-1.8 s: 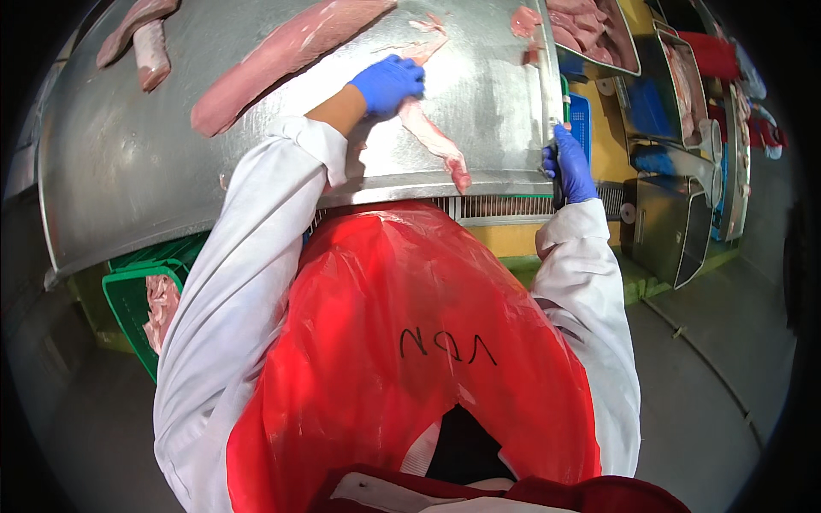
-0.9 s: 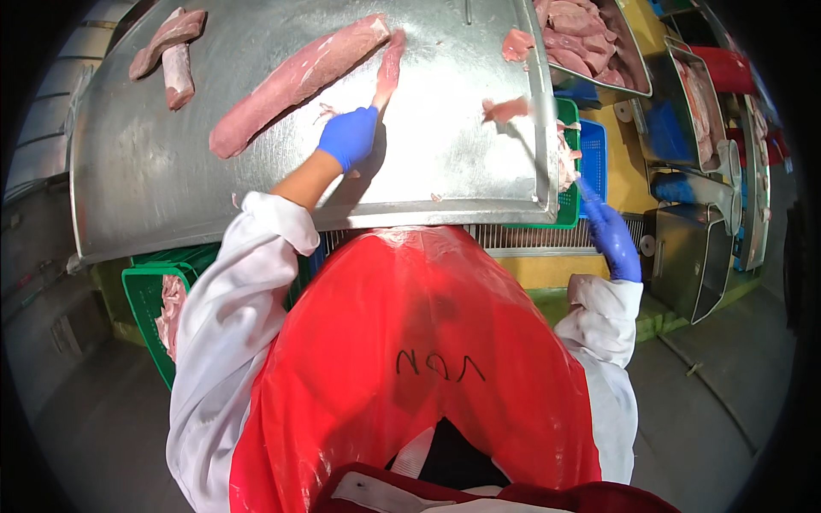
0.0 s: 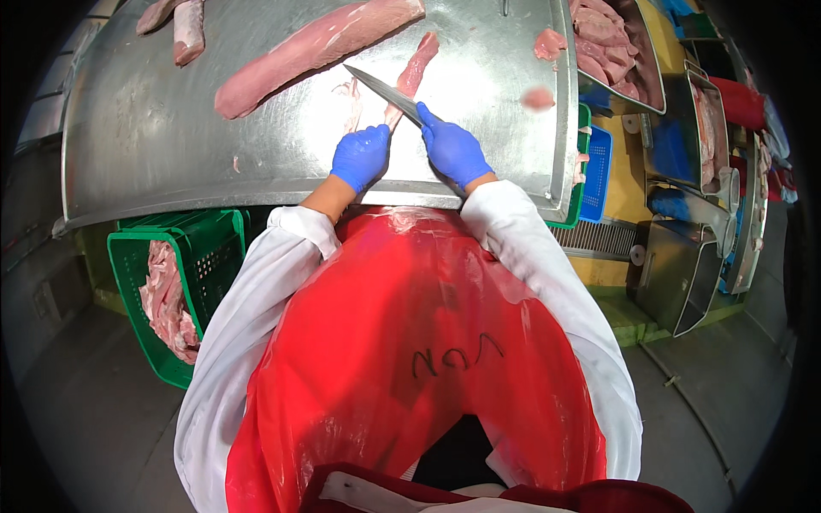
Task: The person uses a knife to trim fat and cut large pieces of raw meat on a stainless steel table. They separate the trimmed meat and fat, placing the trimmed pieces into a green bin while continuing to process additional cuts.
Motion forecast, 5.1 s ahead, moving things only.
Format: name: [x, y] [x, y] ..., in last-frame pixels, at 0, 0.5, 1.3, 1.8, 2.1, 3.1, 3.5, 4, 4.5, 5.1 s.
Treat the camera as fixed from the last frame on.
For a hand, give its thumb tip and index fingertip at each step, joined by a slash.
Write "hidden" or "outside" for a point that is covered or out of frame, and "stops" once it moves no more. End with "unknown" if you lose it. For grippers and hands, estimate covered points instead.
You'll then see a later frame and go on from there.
large black-handled knife: [395, 97] [475, 100] [434, 99] [514, 113] [483, 129] [427, 131] [587, 198] [585, 256] [573, 241] [585, 223]
thin strip of fat and meat: [408, 82] [409, 93] [416, 118] [368, 116] [378, 111] [354, 48] hidden hidden hidden hidden
small rounded pink meat scrap: [549, 45] [549, 45] [549, 45] [549, 45] [549, 45] [549, 45] [549, 45] [556, 50] [429, 87] [520, 54]
narrow pink meat scrap: hidden hidden [477, 105] [506, 92] [509, 95] [509, 95] [509, 95] [509, 95] [460, 111] [515, 91]
left hand: [384, 141]/[378, 140] [366, 137]/[361, 139] [356, 141]/[349, 143] [313, 136]/[310, 135] [340, 126]/[341, 125] [368, 34]/[381, 45] [694, 32]/[701, 37] [554, 66]/[553, 52] [416, 142]/[433, 103] [500, 116]/[528, 65]
right hand: [428, 133]/[423, 111] [497, 129]/[492, 104] [457, 143]/[457, 119] [523, 144]/[533, 122] [480, 165]/[485, 152] [448, 161]/[449, 124] [565, 233]/[592, 216] [565, 283]/[590, 270] [561, 269]/[581, 251] [576, 254]/[597, 232]

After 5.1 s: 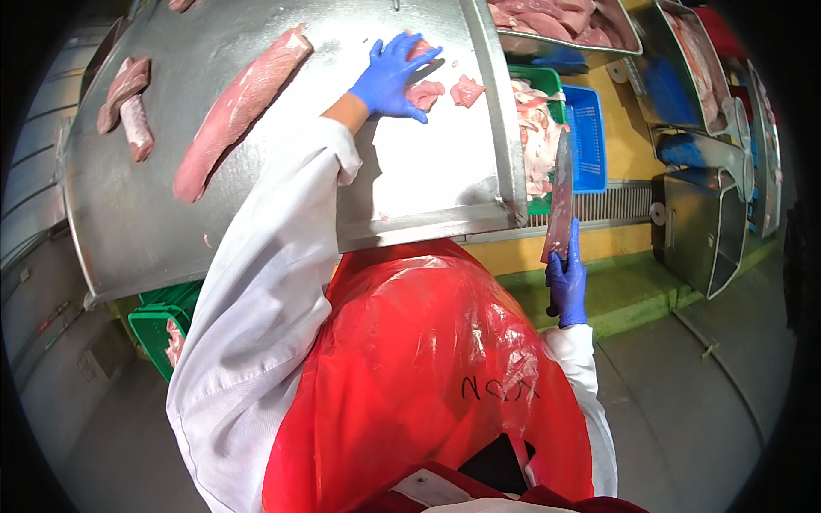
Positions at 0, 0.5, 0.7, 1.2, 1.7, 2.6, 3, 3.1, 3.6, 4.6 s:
large black-handled knife: [559, 215] [565, 207] [538, 170] [361, 105] [302, 70] [350, 66] [303, 69] [299, 75] [297, 118] [269, 167]
lean pink pork loin: [240, 109] [240, 109] [240, 109] [240, 109] [240, 109] [301, 132] [288, 134] [292, 133] [283, 135] [228, 161]
small pink meat scrap: [466, 91] [413, 108] [248, 151] [169, 243] hidden hidden hidden hidden hidden hidden
left hand: [428, 122]/[440, 55] [411, 110]/[411, 105] [258, 148]/[255, 145] [155, 240]/[157, 236] [149, 299]/[134, 298] [294, 86]/[294, 91] [280, 84]/[281, 89] [282, 82]/[282, 87] [265, 79]/[267, 82] [169, 170]/[170, 162]
right hand: [553, 255]/[575, 223] [553, 251]/[578, 219] [535, 220]/[555, 184] [387, 150]/[379, 96] [309, 95]/[312, 89] [352, 87]/[366, 80] [303, 85]/[314, 71] [302, 90]/[309, 64] [303, 126]/[292, 94] [278, 174]/[262, 149]

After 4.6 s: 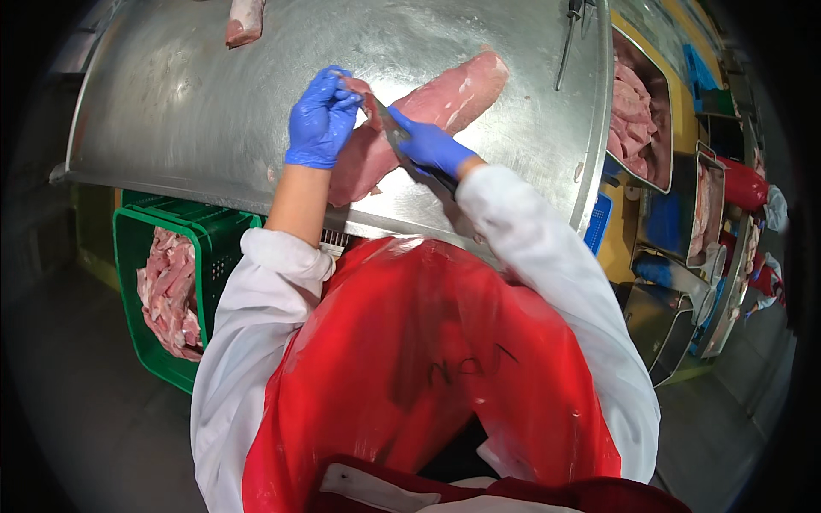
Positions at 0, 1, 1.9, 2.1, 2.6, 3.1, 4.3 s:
large black-handled knife: [400, 144] [414, 121] [456, 162] [539, 199] [570, 269] [603, 210] [521, 169]
lean pink pork loin: [413, 121] [408, 126] [470, 93] [470, 93] [463, 102] [703, 106] hidden
cut half of lean pork loin: hidden hidden [349, 148] [566, 44] hidden hidden hidden
left hand: [324, 79]/[330, 72] [377, 166]/[367, 135] [343, 145]/[357, 136] [566, 10]/[567, 20] [428, 107]/[425, 83] [561, 9]/outside outside
right hand: [410, 155]/[399, 122] [438, 157]/[428, 119] [464, 205]/[474, 165] [526, 224]/[557, 194] [548, 288]/[577, 276] [577, 237]/[610, 223] [499, 212]/[535, 185]

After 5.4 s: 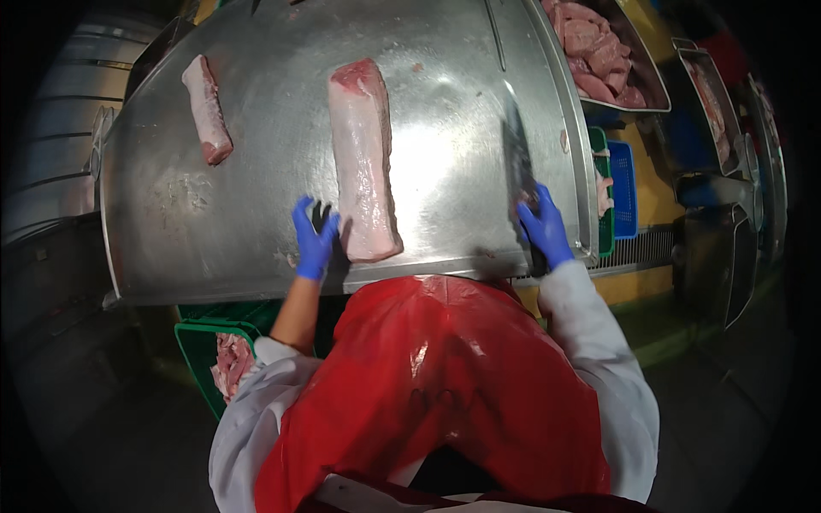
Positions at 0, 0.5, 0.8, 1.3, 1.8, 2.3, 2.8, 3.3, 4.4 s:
large black-handled knife: [521, 173] [384, 82] [392, 117] [409, 173] [427, 239] [547, 262] [513, 194] [360, 163] [417, 191]
pork loin with white fat cap: [363, 159] [374, 177] [374, 175] [375, 166] [381, 181] [328, 128] [317, 139] stops
long pink meat strip: hidden hidden hidden hidden hidden [374, 108] [361, 252] [239, 191] [212, 426]
left hand: [336, 206]/[315, 191] [373, 135]/[358, 101] [376, 133]/[358, 101] [373, 111]/[349, 86] [396, 150]/[375, 123] [368, 116]/[344, 93] [388, 270]/[389, 258] [185, 177]/[175, 152] [156, 427]/[149, 423]
right hand: [518, 204]/[527, 177] [387, 94]/[382, 66] [399, 125]/[392, 93] [414, 184]/[410, 146] [432, 262]/[431, 221] [546, 299]/[561, 252] [532, 227]/[523, 183] [384, 181]/[362, 148] [449, 211]/[423, 177]

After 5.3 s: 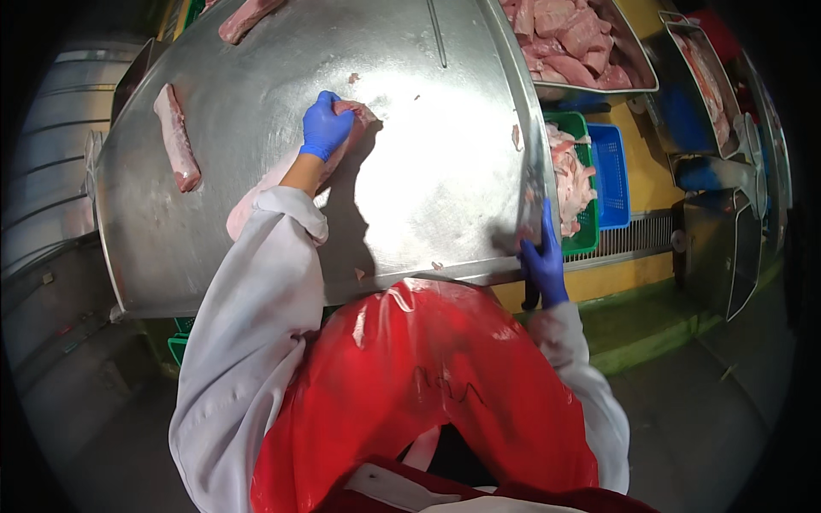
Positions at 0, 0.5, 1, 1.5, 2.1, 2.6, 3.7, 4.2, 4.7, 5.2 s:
large black-handled knife: [530, 218] [419, 129] [376, 143] [356, 191] [344, 183] [295, 178] [232, 261] [444, 269] [374, 227] [383, 175]
long white fat strip: hidden hidden hidden [349, 105] [319, 150] [306, 153] [208, 139] [362, 187] [394, 199] [396, 219]
short fatty meat trimming: hidden hidden hidden hidden hidden hidden hidden hidden [366, 232] [185, 361]
left hand: [343, 106]/[333, 103] [366, 136]/[354, 129] [366, 119]/[348, 114] [352, 101]/[340, 105] [354, 115]/[344, 112] [347, 121]/[329, 118] [63, 138]/[87, 119] [324, 251]/[308, 232] [366, 247]/[362, 238] [200, 363]/[193, 363]
right hand: [525, 244]/[544, 204] [414, 152]/[429, 109] [378, 179]/[376, 139] [357, 196]/[357, 161] [346, 212]/[350, 179] [298, 202]/[297, 179] [251, 247]/[241, 215] [478, 295]/[451, 256] [410, 241]/[379, 218] [416, 197]/[387, 171]

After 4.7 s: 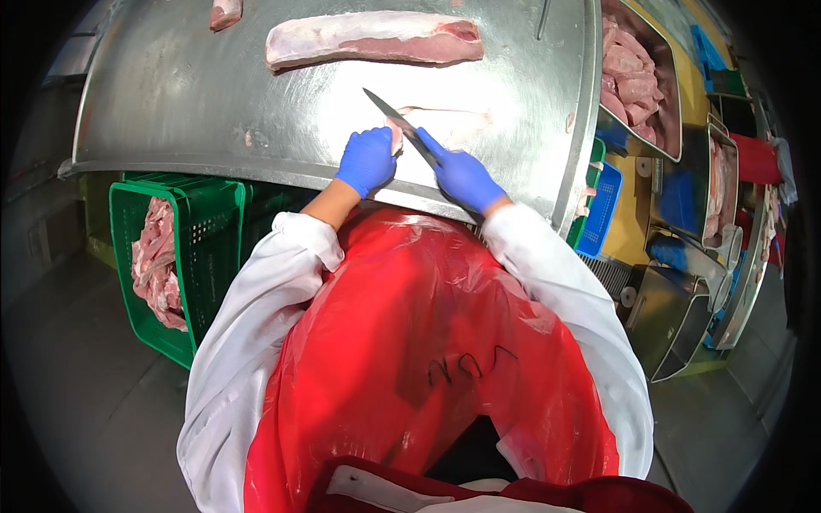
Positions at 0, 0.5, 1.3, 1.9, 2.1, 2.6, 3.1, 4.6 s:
large black-handled knife: [410, 131] [453, 86] [639, 195] [682, 256] [600, 135] [440, 7] [395, 43] [459, 62]
pork loin with white fat cap: [375, 40] [375, 40] [375, 40] [375, 40] [375, 41] [394, 32] [393, 38] [380, 32]
long white fat strip: [443, 115] [442, 131] [476, 135] [646, 171] [625, 169] hidden hidden hidden
short fatty meat trimming: [394, 135] [125, 202] hidden hidden hidden hidden hidden hidden
left hand: [387, 149]/[387, 140] [141, 209]/[132, 209] [473, 136]/[479, 137] [621, 168]/[636, 150] [453, 78]/[460, 45] [317, 73]/[315, 42] [340, 82]/[327, 55] [367, 51]/[349, 41]
right hand: [438, 160]/[420, 125] [471, 121]/[461, 84] [616, 203]/[655, 201] [660, 251]/[690, 261] [572, 156]/[612, 141] [433, 15]/outside [394, 65]/[413, 32] [453, 95]/[468, 54]

